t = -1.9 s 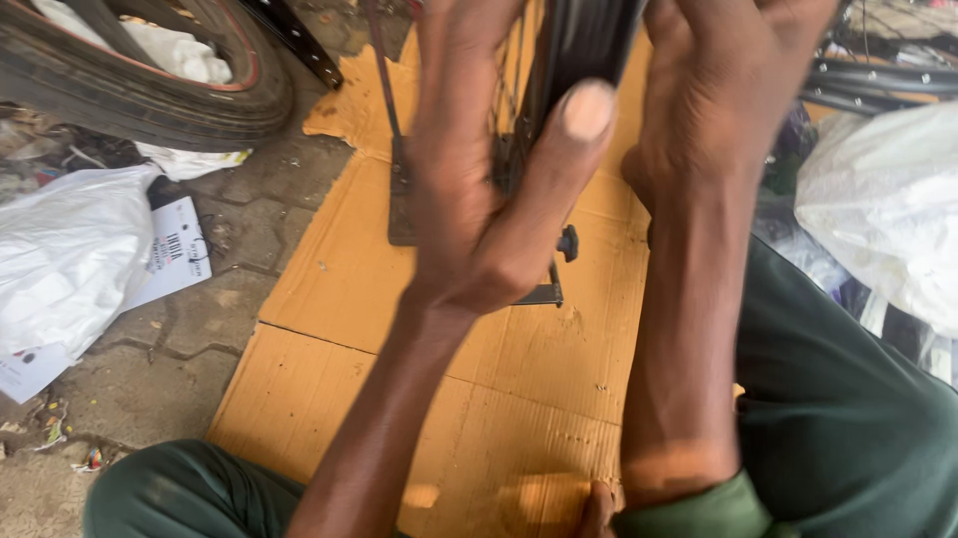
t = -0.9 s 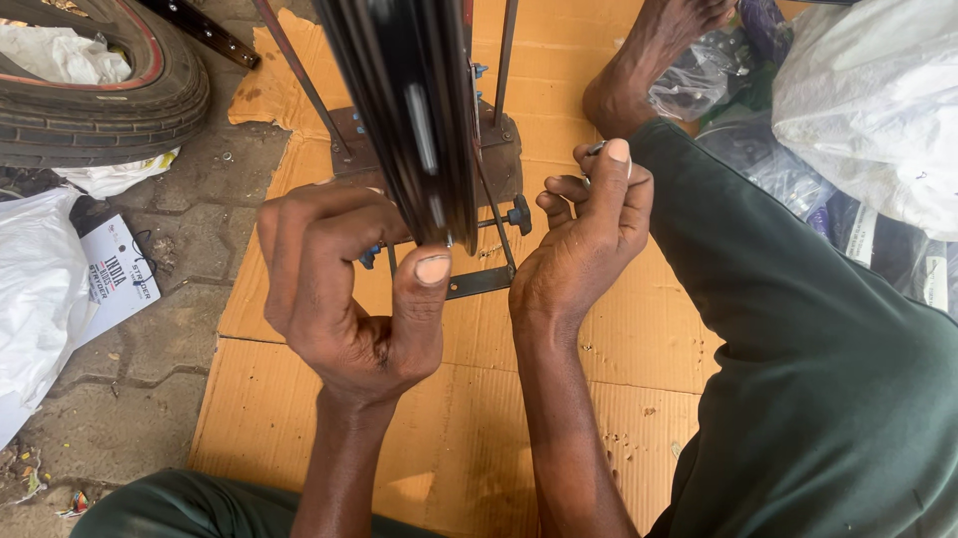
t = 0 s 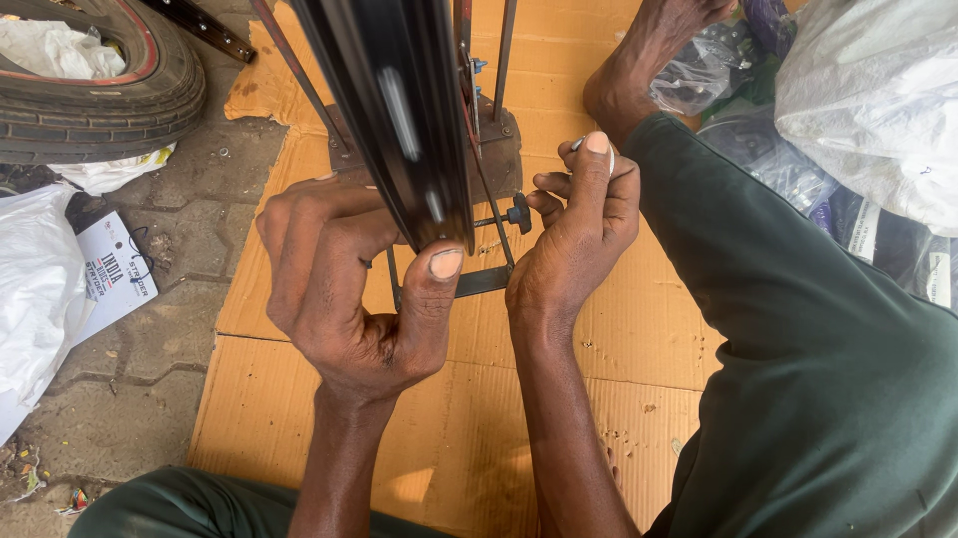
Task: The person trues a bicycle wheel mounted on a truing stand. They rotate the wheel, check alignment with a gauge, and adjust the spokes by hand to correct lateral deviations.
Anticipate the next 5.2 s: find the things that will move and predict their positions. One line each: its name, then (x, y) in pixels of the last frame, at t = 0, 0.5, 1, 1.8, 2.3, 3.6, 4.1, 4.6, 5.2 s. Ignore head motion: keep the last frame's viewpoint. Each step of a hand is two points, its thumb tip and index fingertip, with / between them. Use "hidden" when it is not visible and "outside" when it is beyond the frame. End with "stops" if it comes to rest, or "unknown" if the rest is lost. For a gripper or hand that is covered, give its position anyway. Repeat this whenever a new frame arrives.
black spoked bicycle wheel: (397, 97) (398, 105) (404, 105) (417, 104) (406, 90) (383, 79) (376, 86) stops
round silver spoke wrench: (596, 151) (594, 154) (592, 153) (590, 153) (587, 158) (559, 159) stops
left hand: (458, 242)/(417, 233) (456, 244)/(418, 238) (452, 249)/(420, 237) (433, 262)/(416, 237) (437, 264)/(418, 240) (428, 214)/(382, 170) (305, 185)/(426, 137) (366, 230)/(370, 197) (455, 233)/(419, 229)
right hand: (600, 143)/(576, 165) (599, 140)/(573, 163) (595, 139)/(569, 162) (592, 139)/(569, 159) (590, 142)/(563, 171) (568, 155)/(546, 180) (565, 153)/(544, 179) stops

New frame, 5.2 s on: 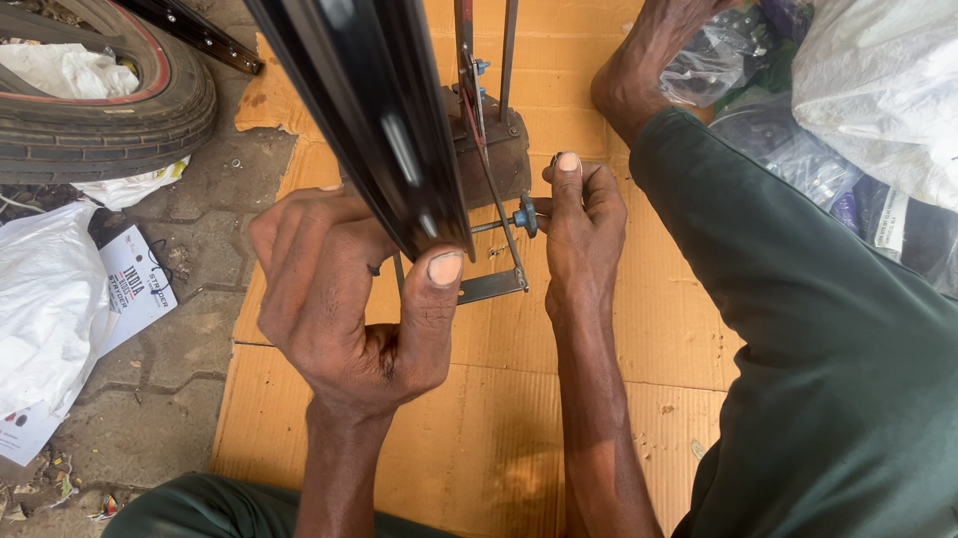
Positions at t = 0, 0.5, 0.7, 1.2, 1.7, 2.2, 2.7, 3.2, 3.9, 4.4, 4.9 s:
black spoked bicycle wheel: (377, 105) (373, 107) (375, 110) (379, 109) (375, 111) (367, 103) (349, 96) (327, 102) (320, 67) outside outside
round silver spoke wrench: (563, 161) (560, 163) (560, 164) (558, 165) (559, 165) (562, 168) (562, 170) (557, 170) (552, 139) (494, 66) hidden
left hand: (457, 245)/(423, 241) (457, 250)/(419, 241) (460, 249)/(420, 247) (458, 255)/(417, 254) (461, 250)/(423, 252) (424, 238)/(394, 219) (440, 251)/(436, 237) (367, 234)/(373, 179) (411, 168)/(412, 154) (375, 178)/(314, 58) outside
right hand: (567, 156)/(549, 180) (564, 157)/(546, 179) (564, 157)/(546, 181) (561, 159)/(542, 183) (560, 161)/(542, 183) (559, 160)/(542, 183) (557, 162)/(542, 185) (565, 162)/(543, 185) (541, 160)/(557, 141) (474, 126)/(536, 12) outside

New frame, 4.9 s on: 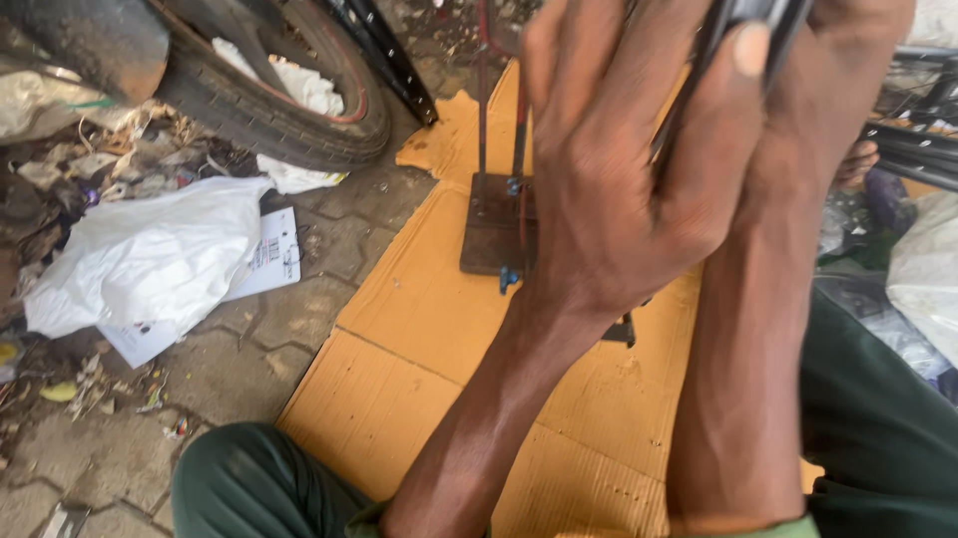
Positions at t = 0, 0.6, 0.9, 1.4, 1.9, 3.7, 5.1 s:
black spoked bicycle wheel: (704, 82) (672, 84) (695, 61) (686, 69) (682, 89) (667, 128) (672, 116)
left hand: (723, 79)/outside (732, 26)/outside outside outside (613, 101)/(606, 50) outside outside/(678, 89)
right hand: outside outside outside outside outside outside/(803, 83) outside/(811, 13)

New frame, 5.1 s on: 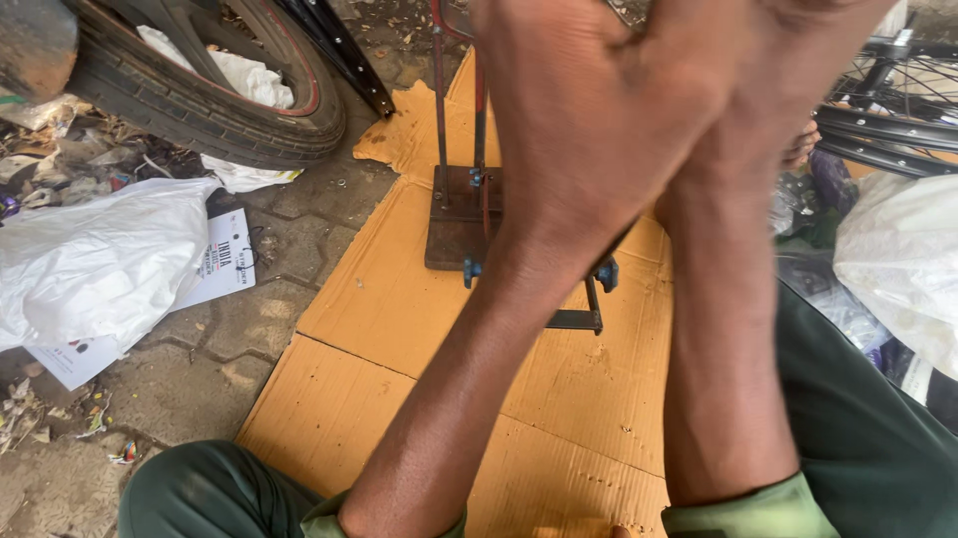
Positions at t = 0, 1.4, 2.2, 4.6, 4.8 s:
black spoked bicycle wheel: (629, 105) (625, 88) (620, 98) (613, 149) (613, 153)
left hand: outside/(633, 76) outside outside/(664, 25) (569, 37)/(586, 63) (562, 47)/(578, 79)
right hand: outside outside outside/(674, 2) (685, 44)/(712, 124) (727, 31)/(752, 119)

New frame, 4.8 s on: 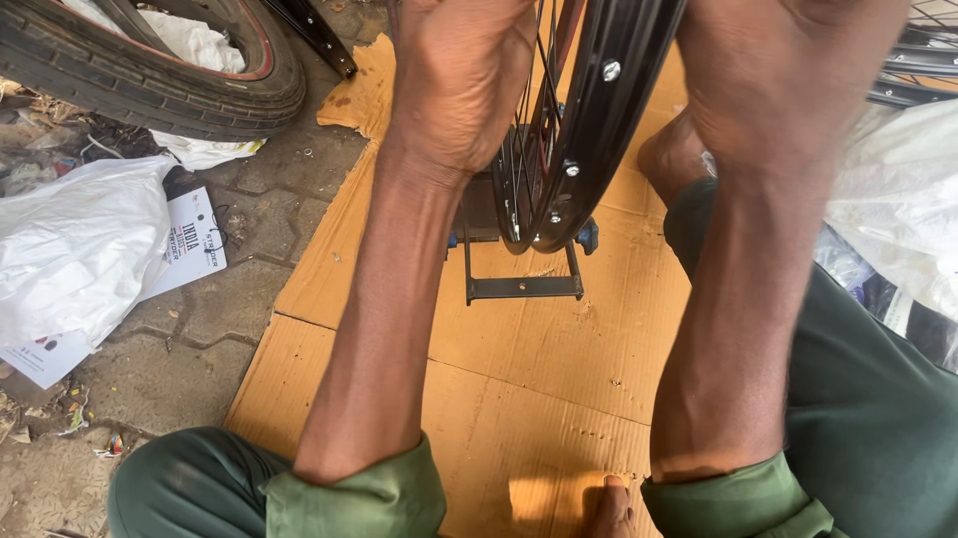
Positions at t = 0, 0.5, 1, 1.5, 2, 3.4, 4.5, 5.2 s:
black spoked bicycle wheel: (587, 97) (562, 104) (535, 111) (479, 112) (512, 121) (507, 133) (488, 134) (496, 116)
left hand: outside/(544, 15) (429, 4)/(474, 53) (303, 12)/(390, 45) (418, 196)/(455, 208) (559, 237)/(499, 225) (540, 231)/(495, 234) (538, 253)/(521, 249) (530, 243)/(512, 223)
right hand: outside/(733, 47) (597, 27)/(668, 107) (625, 36)/(633, 61) (566, 209)/(571, 210) (569, 213)/(575, 215) (587, 202)/(585, 218) stops

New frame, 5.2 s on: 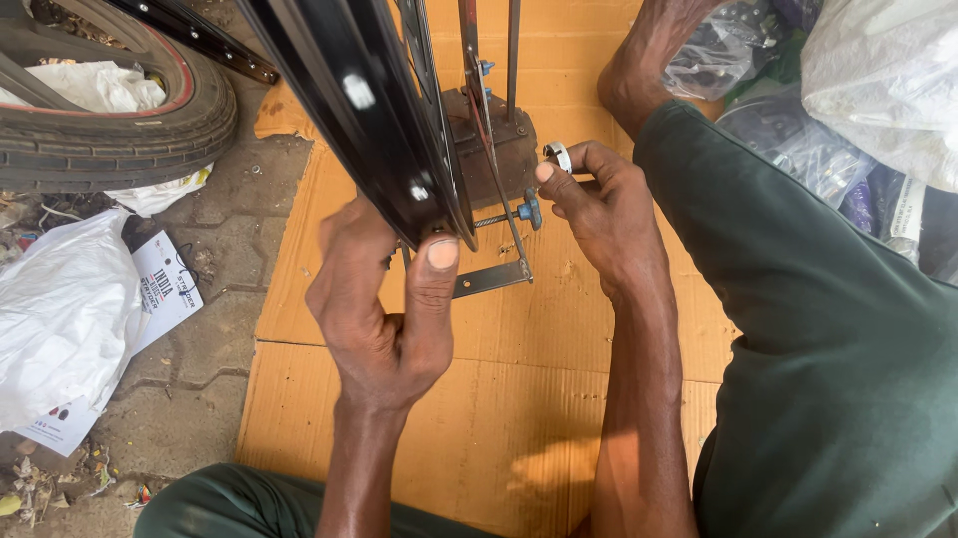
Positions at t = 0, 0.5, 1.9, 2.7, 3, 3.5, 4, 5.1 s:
black spoked bicycle wheel: (374, 105) (341, 71) (401, 54) (463, 24) (472, 21) outside (425, 18) (462, 14)
round silver spoke wrench: (555, 158) (556, 159) (509, 142) hidden hidden hidden hidden hidden
left hand: (450, 235)/(428, 216) (434, 248)/(416, 220) (445, 259)/(456, 224) outside outside outside outside outside
right hand: (538, 168)/(543, 180) (537, 171)/(544, 186) (493, 182)/(510, 110) outside outside outside outside outside

